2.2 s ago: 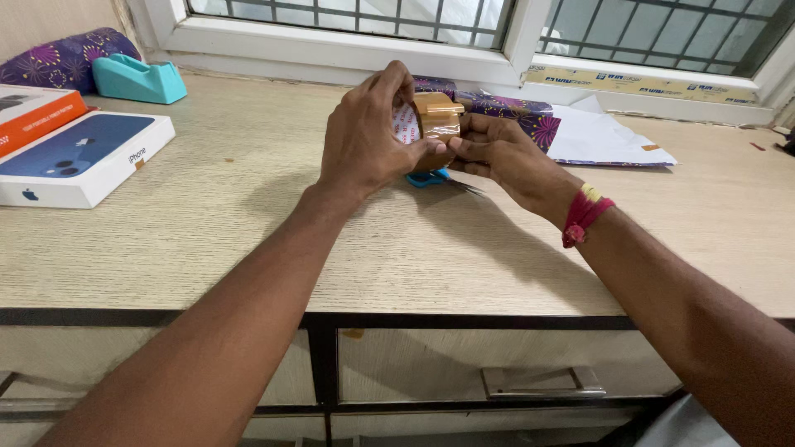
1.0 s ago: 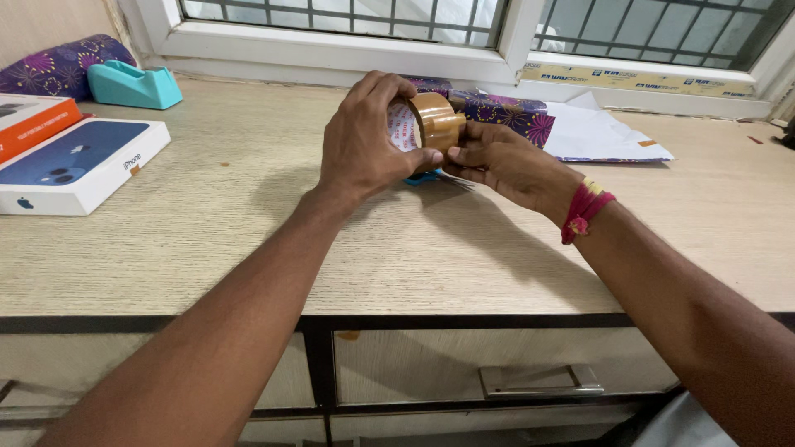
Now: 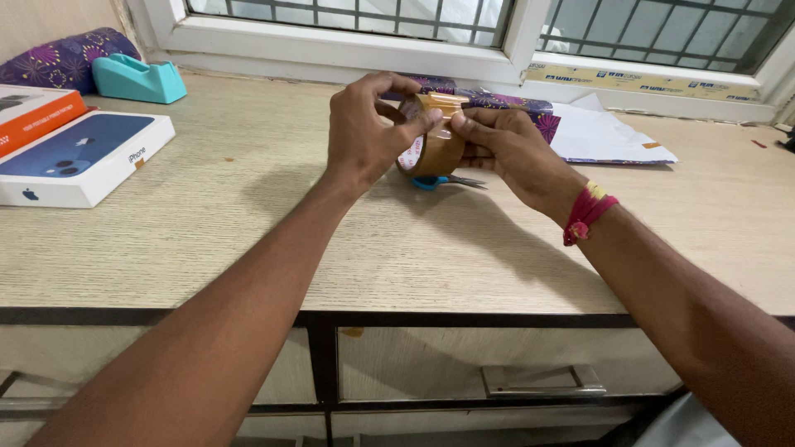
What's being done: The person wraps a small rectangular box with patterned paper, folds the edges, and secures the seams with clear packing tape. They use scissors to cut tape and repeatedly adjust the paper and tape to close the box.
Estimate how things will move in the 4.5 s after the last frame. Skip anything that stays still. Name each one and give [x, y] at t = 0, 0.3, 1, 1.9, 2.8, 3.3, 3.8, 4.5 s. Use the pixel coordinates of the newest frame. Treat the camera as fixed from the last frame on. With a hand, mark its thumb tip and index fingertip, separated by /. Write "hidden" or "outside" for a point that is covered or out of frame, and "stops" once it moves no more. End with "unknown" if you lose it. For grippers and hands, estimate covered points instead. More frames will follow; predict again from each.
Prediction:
brown packing tape roll: [432, 137] [431, 136] [440, 145] [427, 91] [416, 91] [415, 99] [381, 112] [373, 134]
left hand: [437, 118]/[416, 94] [442, 125]/[422, 97] [460, 132]/[431, 113] [469, 118]/[419, 86] [418, 88]/[403, 89] [429, 110]/[414, 95] [382, 97]/[372, 90] [366, 107]/[367, 99]
right hand: [459, 118]/[442, 128] [464, 113]/[447, 131] [475, 115]/[447, 110] [488, 89]/[464, 77] [467, 120]/[464, 83] [443, 140]/[447, 94] [456, 145]/[453, 120] [446, 166]/[437, 144]

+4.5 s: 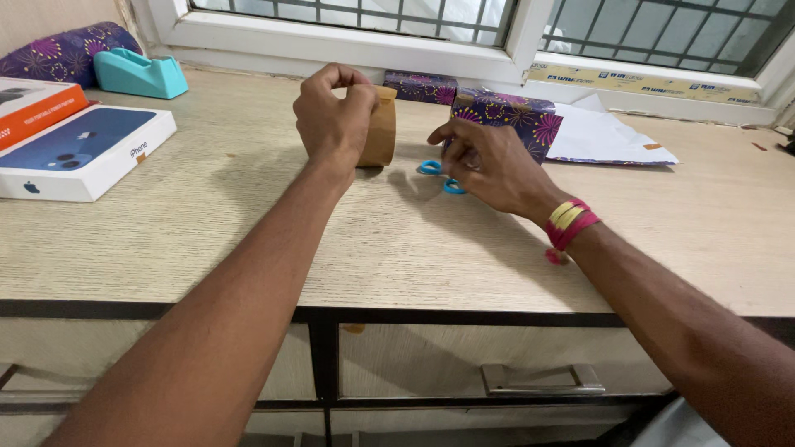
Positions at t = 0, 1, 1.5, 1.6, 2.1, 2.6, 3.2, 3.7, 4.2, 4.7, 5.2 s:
brown packing tape roll: [375, 133] [377, 133] [387, 139] [385, 139] [383, 142] [386, 146] stops
blue-handled scissors: [445, 176] [448, 183] [449, 185] [450, 183] [455, 171] [464, 136] [438, 118] [435, 116] [433, 115] [436, 112] [426, 111]
left hand: [368, 105]/[369, 98] [368, 94]/[369, 97] [375, 87]/[374, 93] [375, 87]/[375, 92] [383, 82]/[379, 86] stops
right hand: [448, 166]/[439, 144] [460, 193]/[454, 166] [467, 200]/[447, 160] [462, 186]/[442, 164] [474, 183]/[451, 162] [481, 163]/[469, 141] [454, 136]/[441, 118] [456, 131]/[443, 115] [455, 130]/[448, 108] [454, 123]/[457, 104] [447, 121]/[442, 107]

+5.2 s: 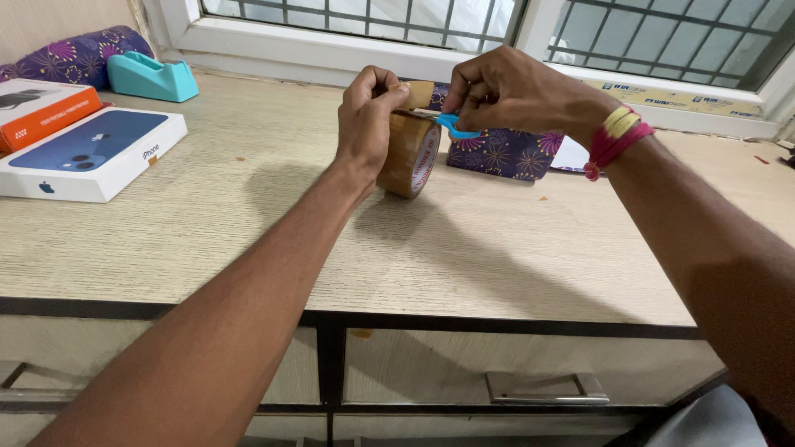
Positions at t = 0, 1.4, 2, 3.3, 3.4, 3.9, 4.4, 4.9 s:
brown packing tape roll: [410, 155] [308, 133] [346, 138] stops
blue-handled scissors: [442, 119] [418, 208] [416, 210] [416, 210] [416, 210] [416, 210] [416, 210] [425, 205]
small piece of brown tape: [419, 94] [422, 108] [451, 110] [463, 104] [452, 107] [413, 104] [394, 104] [399, 111]
left hand: [404, 92]/[400, 97] [422, 108]/[379, 102] [452, 114]/[415, 113] [450, 117]/[439, 115] [443, 108]/[429, 111] [408, 102]/[402, 97] [388, 103]/[380, 91] [394, 111]/[381, 90]
right hand: [462, 129]/[458, 116] [444, 198]/[435, 200] [486, 105]/[448, 142] [500, 107]/[479, 97] [490, 110]/[469, 98] [452, 153]/[448, 124] [439, 200]/[431, 183] [446, 213]/[436, 188]

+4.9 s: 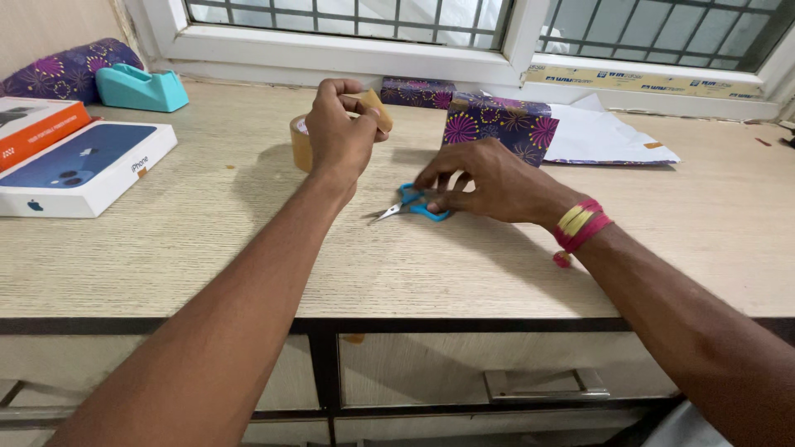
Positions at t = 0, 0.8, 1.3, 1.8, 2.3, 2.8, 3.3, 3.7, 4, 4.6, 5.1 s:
blue-handled scissors: [407, 205] [424, 192] [443, 163] [452, 152] [450, 153] [451, 153] [456, 158] [466, 181] [457, 189] stops
small piece of brown tape: [378, 110] [385, 104] [390, 112] [407, 117] [415, 132] [414, 128] [402, 108] [391, 88] [409, 91] [454, 133] [468, 123]
small piece of brown tape: hidden hidden hidden hidden hidden hidden [414, 148] [403, 129] [400, 136] [430, 184] [384, 112]
left hand: [373, 111]/[359, 90] [387, 117]/[386, 100] [390, 107]/[392, 101] [405, 122]/[418, 108] [413, 138]/[428, 126] [411, 139]/[427, 129] [412, 143]/[408, 102] [403, 108]/[393, 84] [396, 88]/[408, 96] [436, 122]/[463, 134] [371, 107]/[355, 60]
right hand: [429, 212]/[418, 187] [439, 186]/[422, 172] [451, 178]/[442, 155] [465, 173]/[454, 150] [462, 176]/[460, 152] [466, 169]/[458, 150] [467, 185]/[464, 159] [475, 193]/[470, 176] [477, 199]/[464, 191] [467, 134]/[472, 127] [479, 121]/[483, 114]

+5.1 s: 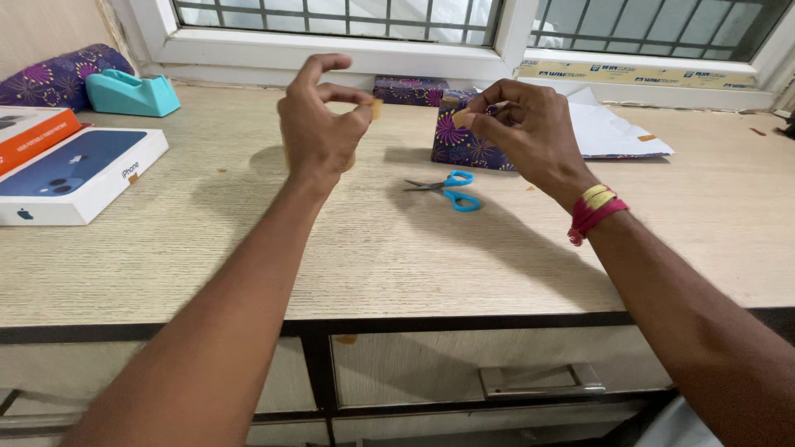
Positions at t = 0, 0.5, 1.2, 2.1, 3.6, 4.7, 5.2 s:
box partly wrapped in purple patterned paper: [476, 134] [476, 134] [476, 134] [489, 130] stops
small piece of brown tape: [461, 119] [461, 116] [461, 114] [536, 105] [528, 114] hidden [530, 112]
small piece of brown tape: [375, 109] [362, 133] [353, 125] stops
left hand: [362, 105]/[346, 58] [355, 131]/[346, 90] [354, 143]/[340, 80] [378, 129]/[377, 92] [479, 126]/[480, 91] [481, 133]/[474, 92] [480, 134]/[473, 93]
right hand: [472, 117]/[476, 110] [472, 133]/[475, 109] [469, 132]/[476, 111] [546, 107]/[548, 110] [531, 113]/[551, 114] [533, 97]/[533, 107] [547, 90]/[540, 97]

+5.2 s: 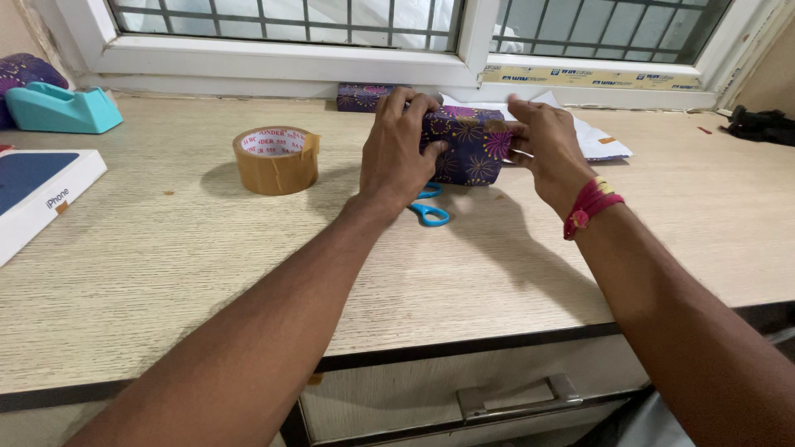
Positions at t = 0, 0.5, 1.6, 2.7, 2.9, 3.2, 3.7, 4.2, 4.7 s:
box partly wrapped in purple patterned paper: [461, 145] [458, 144] [451, 131] [457, 124] [462, 128] [466, 137] [457, 131] stops
left hand: [447, 149]/[438, 108] [442, 148]/[433, 107] [442, 137]/[416, 110] [451, 97]/[442, 102] [447, 98]/[419, 112] [460, 116]/[438, 108] [446, 123]/[452, 108] [447, 122]/[449, 110] [442, 114]/[439, 105]
right hand: [511, 103]/[505, 110] [487, 124]/[497, 110] [473, 144]/[495, 99] [470, 125]/[492, 84] [460, 126]/[491, 84] [470, 120]/[483, 105] [481, 125]/[472, 105] [504, 107]/[502, 103] [496, 115]/[504, 108]

